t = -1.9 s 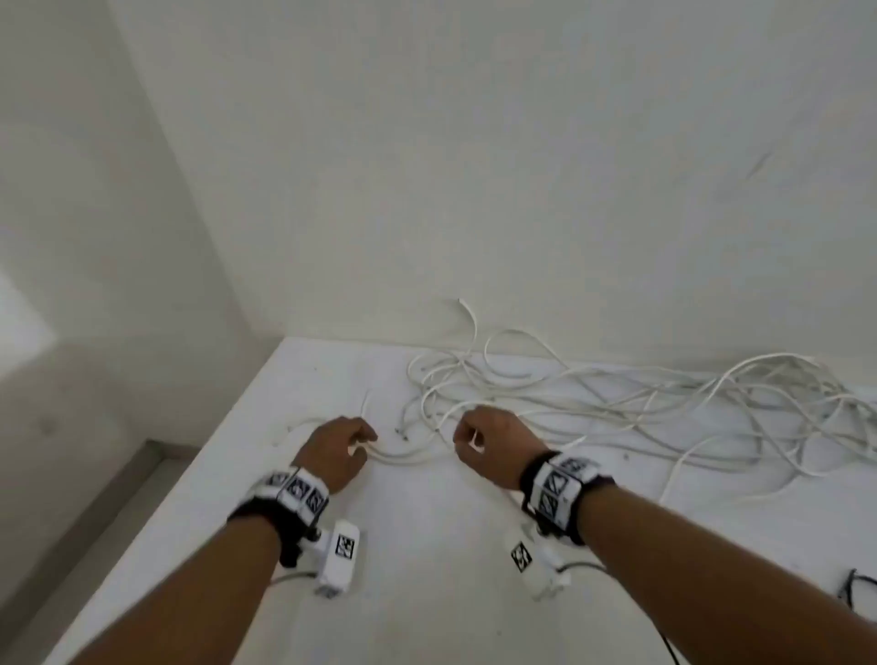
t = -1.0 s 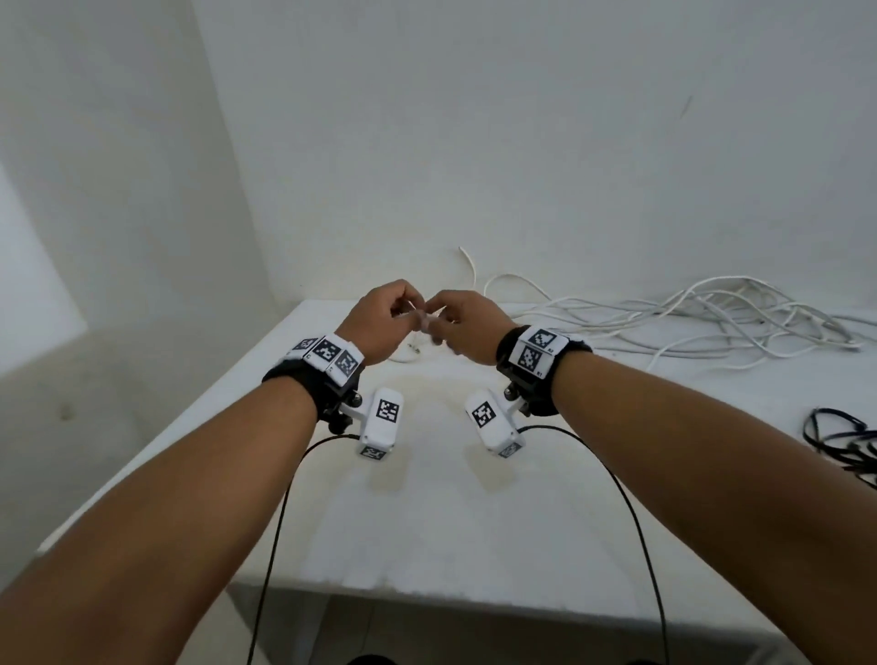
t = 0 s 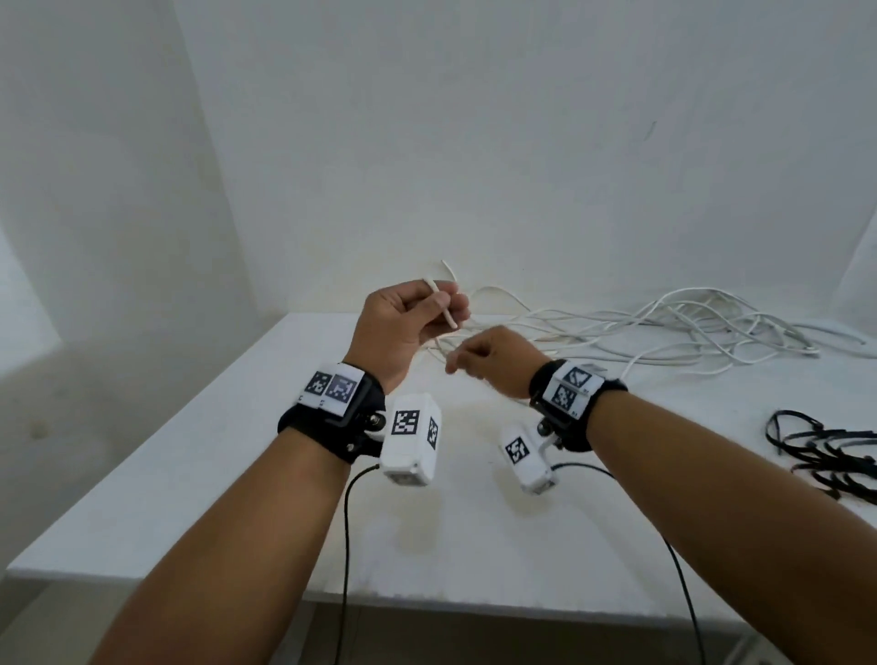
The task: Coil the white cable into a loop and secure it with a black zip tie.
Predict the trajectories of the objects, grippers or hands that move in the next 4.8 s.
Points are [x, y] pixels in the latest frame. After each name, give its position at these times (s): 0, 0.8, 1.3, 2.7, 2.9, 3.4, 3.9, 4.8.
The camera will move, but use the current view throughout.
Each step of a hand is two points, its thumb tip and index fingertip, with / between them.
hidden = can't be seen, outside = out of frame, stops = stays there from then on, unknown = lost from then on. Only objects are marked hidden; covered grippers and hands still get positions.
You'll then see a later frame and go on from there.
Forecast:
white cable: [444, 311] [473, 345] [450, 338] [445, 326] [454, 343] [463, 357] [451, 327] [461, 346]
left hand: [442, 300]/[453, 294] [464, 343]/[480, 363] [453, 313]/[464, 330] [439, 313]/[460, 316] [443, 337]/[442, 358] [452, 348]/[469, 375] [439, 304]/[474, 309] [451, 326]/[473, 366]
right hand: [450, 355]/[450, 373] [485, 330]/[486, 327] [446, 372]/[456, 398] [445, 378]/[456, 396] [453, 372]/[454, 377] [468, 353]/[481, 347] [466, 344]/[466, 380] [463, 339]/[472, 335]

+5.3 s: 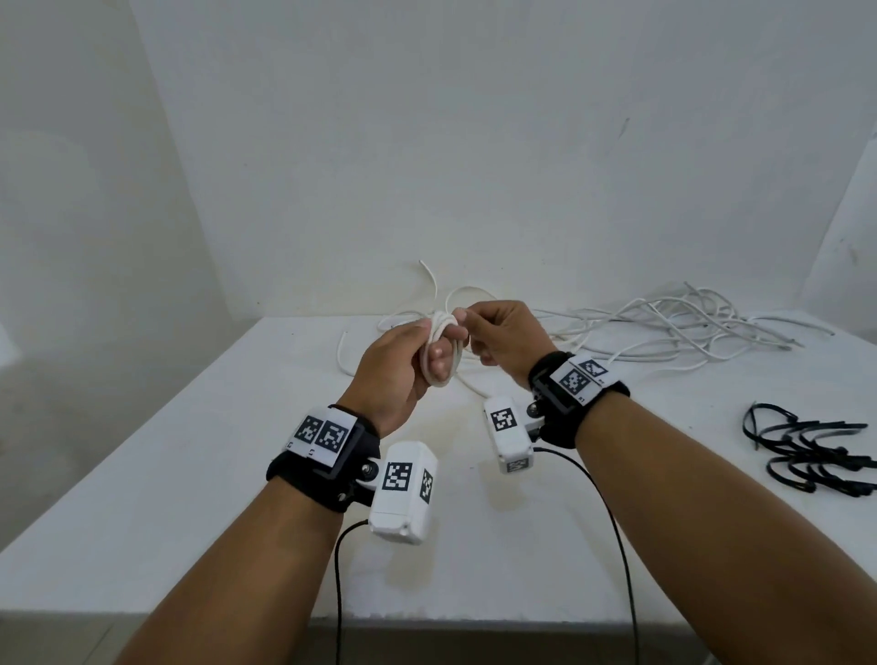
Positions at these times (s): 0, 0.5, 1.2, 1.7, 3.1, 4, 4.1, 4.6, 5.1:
white cable: [440, 346] [409, 325] [435, 346] [408, 327] [445, 350] [455, 365] [454, 360] [497, 386] [598, 373]
left hand: [424, 323]/[463, 334] [412, 323]/[415, 342] [422, 316]/[451, 330] [403, 305]/[420, 321] [422, 327]/[439, 337] [426, 316]/[451, 334] [421, 314]/[448, 330] [502, 348]/[521, 359] [598, 330]/[612, 343]
right hand: [454, 314]/[463, 340] [426, 382]/[431, 392] [458, 315]/[457, 336] [421, 374]/[441, 399] [458, 336]/[443, 329] [452, 345]/[439, 332] [458, 348]/[459, 341] [507, 367]/[507, 367] [590, 364]/[607, 392]

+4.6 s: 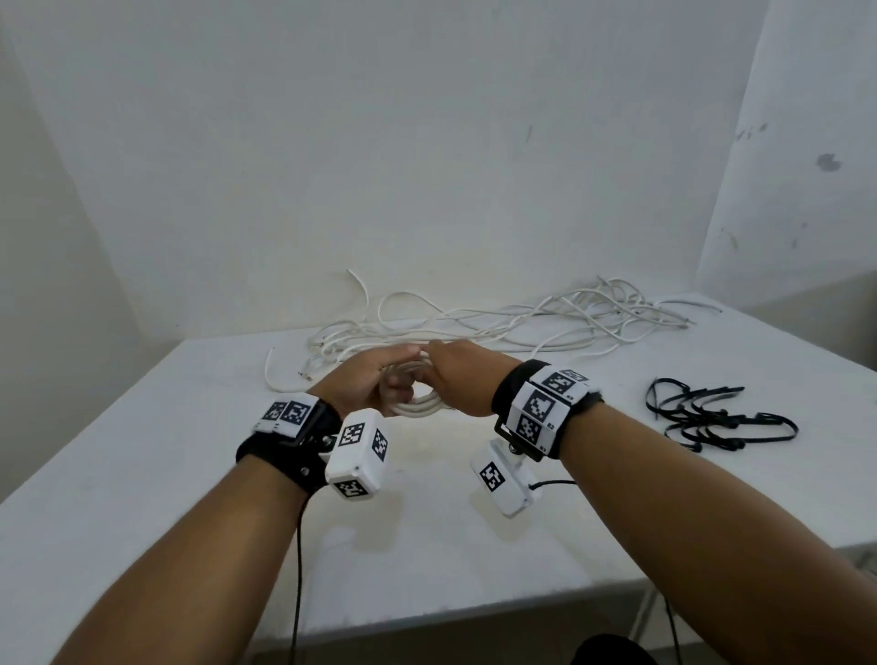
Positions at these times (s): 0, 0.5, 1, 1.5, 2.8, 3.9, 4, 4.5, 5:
white cable: [417, 387] [510, 364] [522, 366] [504, 365] [421, 385] [409, 387] [414, 387] [419, 385] [412, 388]
black zip tie: hidden hidden hidden [636, 372] [423, 382] [410, 356] [418, 357] [427, 349] [421, 365]
left hand: [418, 349]/[436, 358] [508, 325]/[521, 335] [518, 335]/[520, 342] [499, 333]/[501, 341] [414, 356]/[418, 360] [409, 350]/[411, 356] [408, 357]/[413, 356] [418, 356]/[422, 353] [409, 354]/[407, 364]
right hand: [424, 368]/[427, 368] [502, 357]/[521, 382] [630, 396]/[660, 392] [646, 384]/[663, 380] [425, 364]/[416, 370] [411, 378]/[416, 368] [416, 359]/[421, 349] [427, 346]/[436, 343] [420, 348]/[423, 352]

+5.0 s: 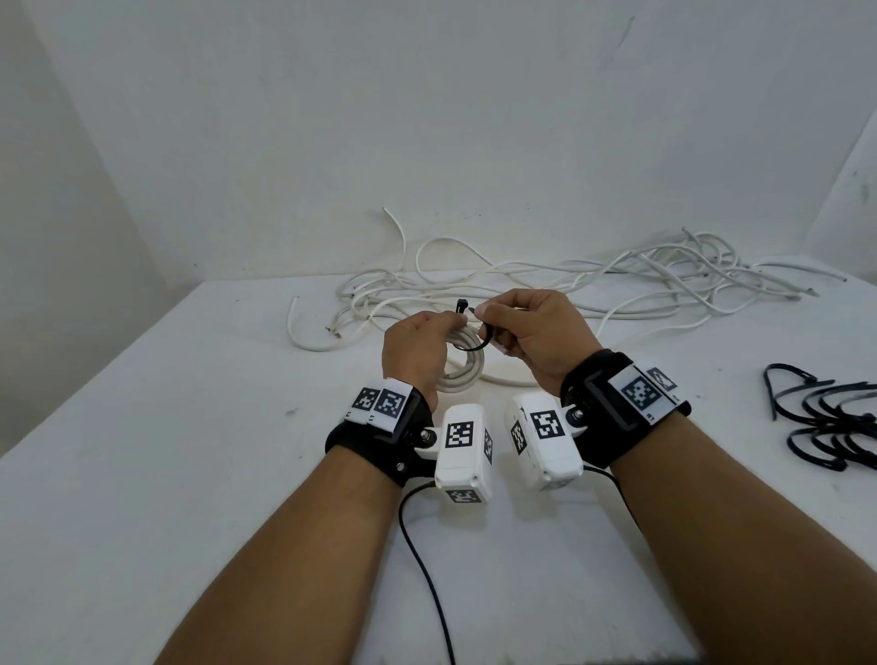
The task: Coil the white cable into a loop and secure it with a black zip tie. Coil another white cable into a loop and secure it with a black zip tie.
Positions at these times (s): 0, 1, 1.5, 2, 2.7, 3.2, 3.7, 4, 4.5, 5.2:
white cable: [463, 361] [471, 355] [473, 357] [495, 364] [512, 381] [506, 371] [484, 365] [354, 328] [201, 326] [227, 327]
black zip tie: [477, 333] [493, 331] [491, 331] [514, 319] [523, 331] [506, 317] [478, 331] [337, 289] [201, 302] [245, 306]
left hand: [461, 317]/[460, 331] [487, 317]/[486, 318] [485, 323]/[486, 329] [490, 311]/[491, 336] [500, 345]/[529, 343] [496, 305]/[506, 331] [481, 303]/[489, 330] [331, 287]/[342, 298] [209, 338]/[187, 317] [236, 312]/[241, 310]
right hand: [477, 311]/[481, 317] [493, 308]/[486, 309] [492, 313]/[504, 309] [535, 287]/[536, 301] [540, 279]/[532, 291] [523, 280]/[513, 297] [496, 290]/[487, 317] [406, 338]/[405, 358] [299, 415]/[373, 346] [305, 419]/[374, 341]

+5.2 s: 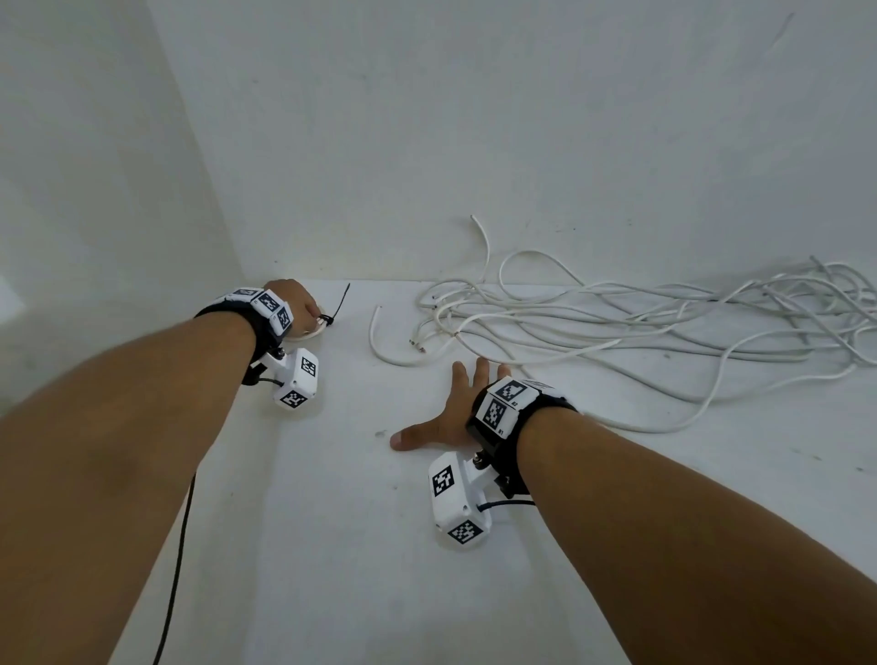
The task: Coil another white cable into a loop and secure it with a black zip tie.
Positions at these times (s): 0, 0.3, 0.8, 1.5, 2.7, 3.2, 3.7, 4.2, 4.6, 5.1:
white cable: [400, 362] [400, 362] [434, 345] [604, 319] [516, 379] [596, 373] [599, 370] [533, 349] [563, 380] [592, 383]
left hand: [320, 316]/[323, 314] [366, 345]/[381, 345] [429, 347]/[433, 349] [584, 321]/[608, 345] [484, 329]/[499, 321] [570, 366]/[598, 399] [582, 346]/[628, 354] [506, 311]/[515, 295] [546, 351]/[545, 383] [566, 352]/[609, 380]
right hand: [395, 443]/[460, 360] [391, 443]/[458, 360] [417, 421]/[454, 390] [611, 301]/[592, 297] [553, 402]/[544, 404] [599, 361]/[619, 352] [598, 339]/[622, 399] [566, 401]/[547, 400] [567, 409]/[554, 412] [602, 344]/[602, 354]

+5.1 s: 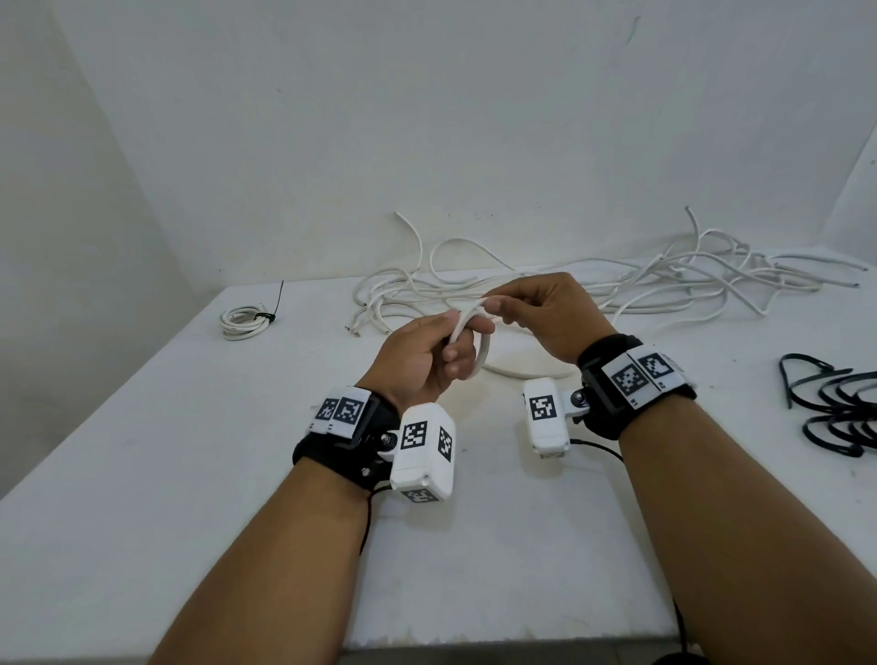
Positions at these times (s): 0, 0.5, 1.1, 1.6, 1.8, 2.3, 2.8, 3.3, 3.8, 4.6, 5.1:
white cable: [471, 332] [454, 311] [446, 326] [479, 342] [472, 330] [435, 314] [466, 344] [472, 354] [461, 324] [428, 310] [463, 347]
left hand: [455, 312]/[489, 330] [433, 286]/[459, 277] [437, 295]/[450, 317] [462, 320]/[495, 340] [449, 303]/[479, 316] [421, 297]/[441, 285] [459, 342]/[464, 360] [469, 326]/[489, 347] [433, 288]/[480, 309] [405, 289]/[421, 289] [455, 348]/[462, 366]
right hand: [483, 302]/[484, 309] [464, 315]/[488, 359] [456, 368]/[449, 376] [475, 312]/[493, 311] [493, 284]/[492, 309] [460, 363]/[448, 359] [468, 362]/[476, 357] [476, 328]/[488, 326] [486, 292]/[495, 323] [468, 348]/[481, 367] [468, 362]/[471, 361]

